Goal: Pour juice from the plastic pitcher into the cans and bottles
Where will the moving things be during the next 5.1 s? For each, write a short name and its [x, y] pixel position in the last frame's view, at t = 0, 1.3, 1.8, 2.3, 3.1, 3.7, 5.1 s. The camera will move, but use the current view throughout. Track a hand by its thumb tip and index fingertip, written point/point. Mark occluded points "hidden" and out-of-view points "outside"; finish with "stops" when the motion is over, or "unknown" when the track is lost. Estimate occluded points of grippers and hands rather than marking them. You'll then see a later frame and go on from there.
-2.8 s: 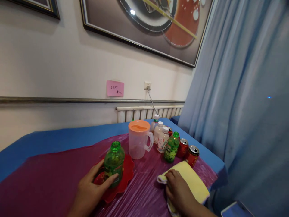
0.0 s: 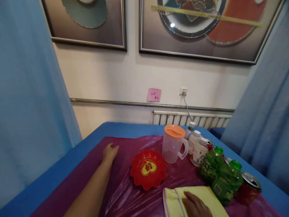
left hand: [119, 144]/[115, 143] [92, 180]/[87, 168] unknown

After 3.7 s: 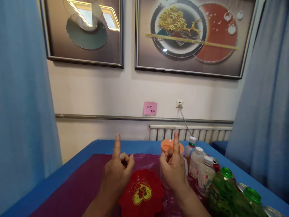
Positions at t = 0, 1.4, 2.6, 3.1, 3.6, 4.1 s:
clear plastic pitcher: [171, 163] [171, 164] [180, 178] stops
orange pitcher lid: [171, 146] [171, 146] [181, 153] [186, 153] stops
left hand: [133, 155]/[117, 135] [143, 154]/[139, 144] [98, 189]/[92, 180] [183, 157]/[183, 153] [187, 154]/[184, 155] [189, 154]/[185, 154]
right hand: [165, 154]/[176, 133] [182, 162]/[184, 159] [195, 168]/[193, 177] [197, 171]/[192, 176] [197, 168]/[190, 173] [197, 168]/[190, 173]

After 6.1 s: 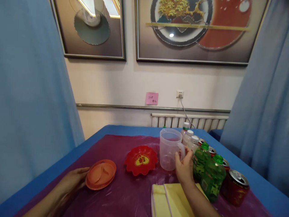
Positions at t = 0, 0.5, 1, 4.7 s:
green plastic bottle: [214, 178] [214, 178] [211, 171] [169, 132]
right hand: [178, 152]/[183, 147] [203, 196]/[208, 185] [208, 188]/[216, 179] [169, 128]/[167, 126]

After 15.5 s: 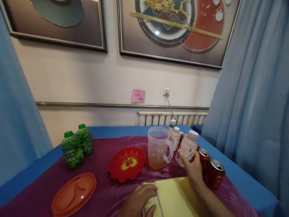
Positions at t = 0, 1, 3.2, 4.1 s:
clear bottle with white label: [187, 149] [163, 191] [156, 128] [169, 122]
white bottle cap: [193, 134] [158, 174] [137, 195] [129, 184]
left hand: [150, 206]/[157, 192] [161, 182]/[162, 165] [143, 197]/[143, 189] [134, 186]/[133, 176]
right hand: [179, 153]/[185, 150] outside/[151, 183] [155, 132]/[152, 132] [166, 134]/[170, 124]

